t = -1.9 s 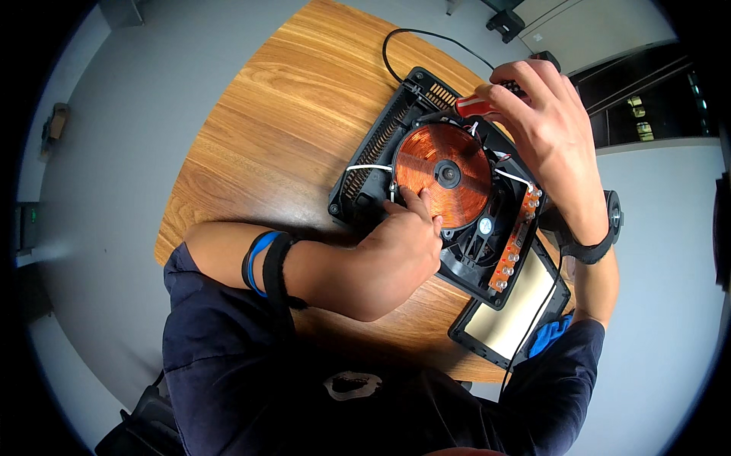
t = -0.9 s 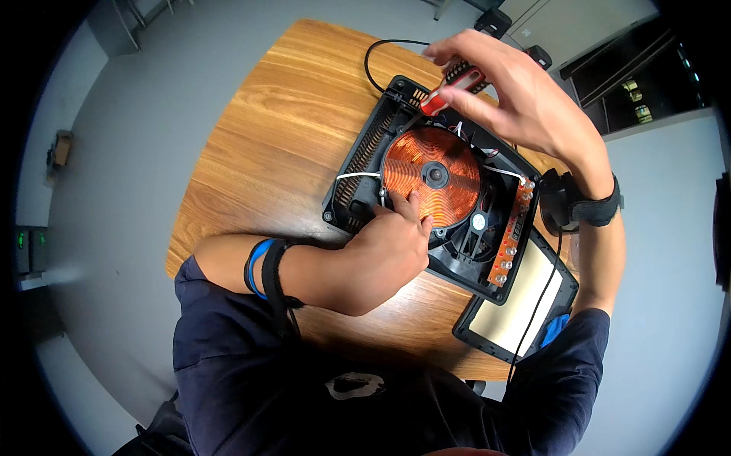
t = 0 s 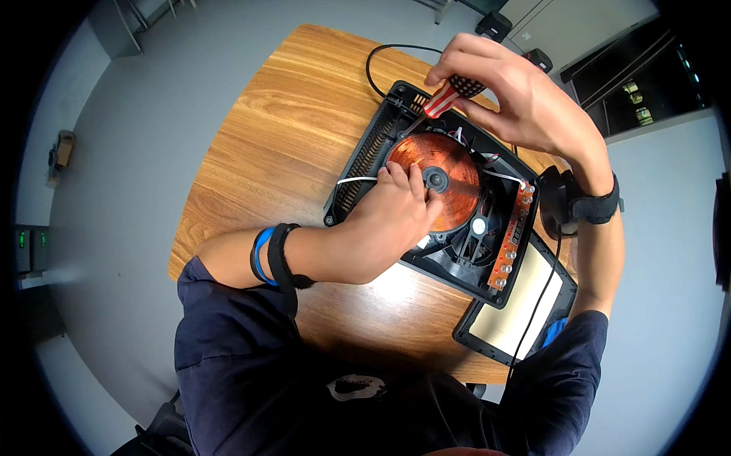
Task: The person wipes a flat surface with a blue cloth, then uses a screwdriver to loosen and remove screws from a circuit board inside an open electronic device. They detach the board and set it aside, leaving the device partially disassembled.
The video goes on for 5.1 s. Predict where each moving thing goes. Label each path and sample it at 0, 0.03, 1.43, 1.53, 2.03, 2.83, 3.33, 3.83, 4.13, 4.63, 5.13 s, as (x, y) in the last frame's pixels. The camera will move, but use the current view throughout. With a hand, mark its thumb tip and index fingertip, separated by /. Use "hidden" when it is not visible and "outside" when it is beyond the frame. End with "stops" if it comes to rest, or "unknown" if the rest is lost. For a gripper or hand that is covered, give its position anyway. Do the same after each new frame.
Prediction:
screwdriver with stars-and-stripes handle: (441, 101) (441, 101) (439, 107) (444, 108) (453, 113) (454, 115) (511, 188) (533, 241) (533, 247) (536, 258) (524, 267)
left hand: (395, 214)/(417, 188) (396, 214)/(417, 189) (385, 219)/(422, 188) (385, 218)/(424, 187) (376, 220)/(423, 188) (377, 217)/(422, 189) (383, 175)/(415, 161) (375, 141)/(396, 133) (382, 133)/(393, 126) (383, 124)/(388, 120) (359, 122)/(386, 119)
right hand: (444, 97)/(441, 71) (444, 95)/(439, 68) (443, 104)/(450, 79) (458, 97)/(464, 77) (475, 114)/(463, 96) (483, 111)/(465, 98) (528, 210)/(520, 181) (537, 258)/(537, 235) (537, 264)/(538, 241) (537, 270)/(542, 248) (519, 278)/(531, 258)

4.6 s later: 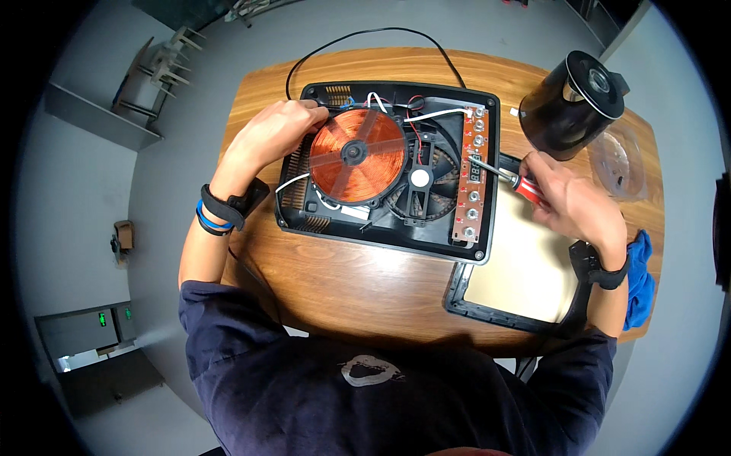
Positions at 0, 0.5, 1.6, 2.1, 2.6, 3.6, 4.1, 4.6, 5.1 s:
screwdriver with stars-and-stripes handle: (529, 190) (533, 208) stops
left hand: (312, 126)/(315, 121) (299, 134)/(318, 120) (307, 128)/(315, 120) (313, 129)/(308, 126) (311, 130)/(309, 123) (307, 146)/(304, 137) (340, 196)/(349, 187) (401, 221)/(427, 207) (428, 228)/(444, 217)
right hand: (539, 205)/(535, 176) (529, 222)/(539, 194) (529, 224)/(541, 200) (529, 225)/(541, 202) (529, 225)/(538, 203) (529, 225)/(539, 202) (543, 189)/(556, 187) (493, 195)/(495, 181) (462, 222)/(466, 212)

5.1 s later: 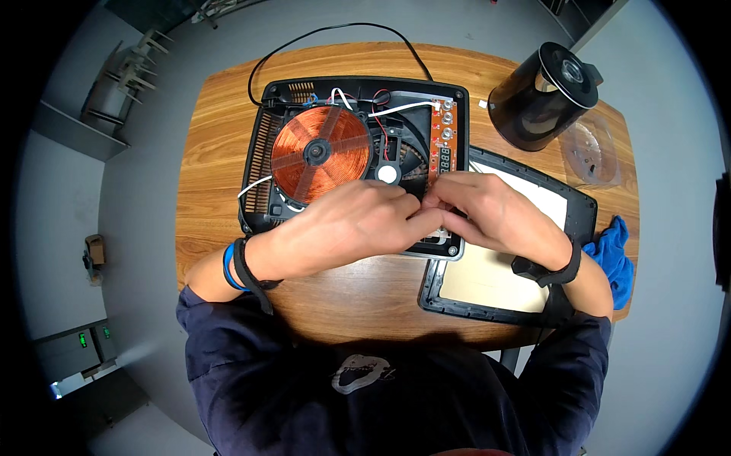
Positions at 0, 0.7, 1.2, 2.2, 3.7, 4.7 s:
screwdriver with stars-and-stripes handle: (507, 203) (507, 203) (507, 203) (506, 204) (417, 114) (372, 98)
small metal screw: (424, 206) (581, 148) hidden hidden hidden hidden
left hand: (398, 227)/(414, 215) (354, 213)/(373, 178) (345, 215)/(359, 191) (348, 222)/(360, 196) (350, 208)/(386, 186) (357, 209)/(386, 187)
right hand: (433, 218)/(436, 208) (582, 149)/(587, 150) (593, 157)/(594, 154) (516, 225)/(521, 197) (482, 123)/(449, 98) (419, 91)/(421, 55)

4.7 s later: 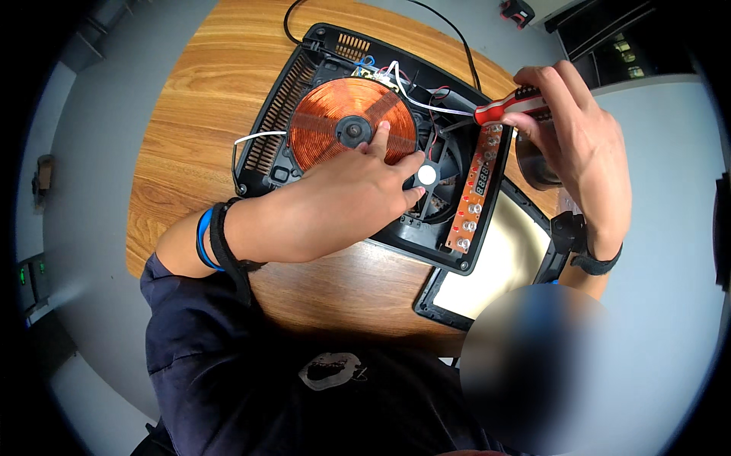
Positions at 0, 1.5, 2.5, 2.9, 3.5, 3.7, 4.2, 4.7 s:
screwdriver with stars-and-stripes handle: (493, 112) (494, 127) (503, 117) (508, 127) (500, 118) (488, 141) (487, 128) (503, 135)
right hand: (506, 115)/(523, 84) (512, 140)/(505, 115) (522, 127)/(521, 98) (519, 126)/(528, 112) (512, 106)/(520, 103) (498, 174)/(489, 145) (510, 147)/(501, 108) (531, 148)/(538, 135)

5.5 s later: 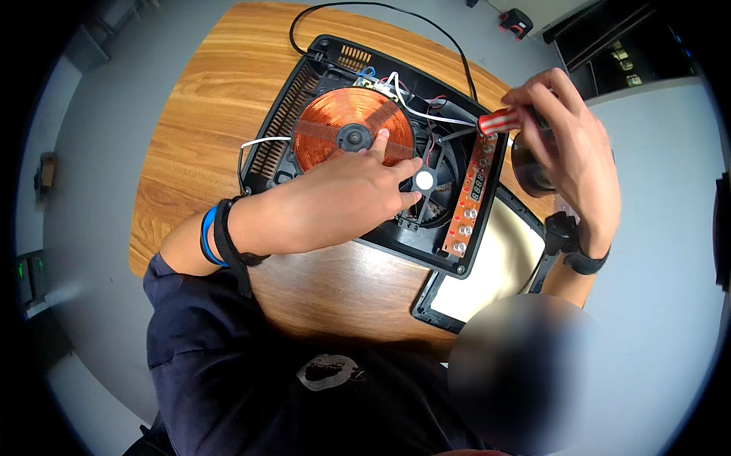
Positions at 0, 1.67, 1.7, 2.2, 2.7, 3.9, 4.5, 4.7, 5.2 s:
screwdriver with stars-and-stripes handle: (497, 122) (548, 146) (551, 148) (538, 162) (536, 157) (566, 188) (572, 193) (564, 190) (530, 187)
left hand: (384, 212)/(408, 193) (385, 213)/(406, 188) (388, 211)/(407, 188) (389, 203)/(413, 186) (385, 206)/(408, 183) (422, 141)/(431, 132) (425, 134)/(421, 125) (431, 130)/(424, 120) (416, 145)/(413, 138)
right hand: (519, 111)/(514, 103) (529, 125)/(530, 96) (532, 131)/(531, 101) (514, 162)/(520, 140) (527, 157)/(526, 133) (532, 160)/(534, 140) (531, 163)/(535, 145) (528, 164)/(530, 145) (513, 186)/(511, 161)

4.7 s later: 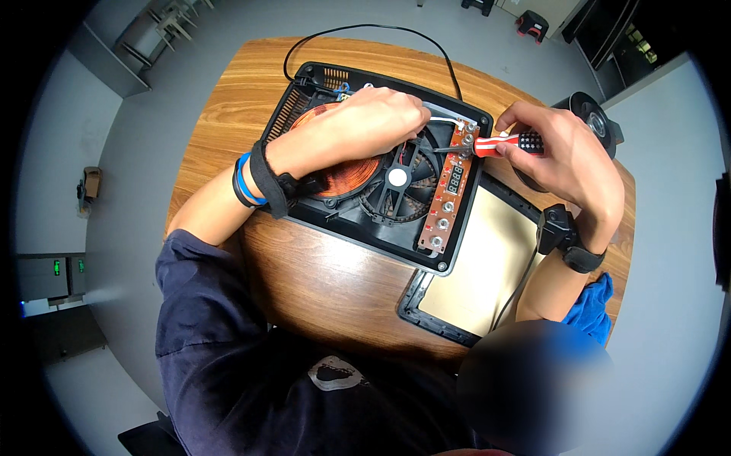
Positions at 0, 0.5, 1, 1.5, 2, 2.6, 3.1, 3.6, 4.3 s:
screwdriver with stars-and-stripes handle: (491, 147) (483, 163) (477, 166) (495, 202) (508, 218) (448, 209) stops
left hand: (413, 132)/(405, 124) (388, 145)/(383, 139) (384, 174)/(389, 172) (381, 173)/(388, 173) (375, 167)/(380, 171) (390, 179)/(394, 179) (402, 183)/(409, 172) (398, 180)/(408, 171) (359, 215)/(383, 202)
right hand: (506, 149)/(509, 129) (505, 178)/(500, 153) (507, 192)/(508, 169) (517, 229)/(529, 207) (513, 240)/(536, 233) (488, 185)/(495, 177) (415, 194)/(429, 183) (417, 191)/(426, 185) (538, 198)/(532, 190)

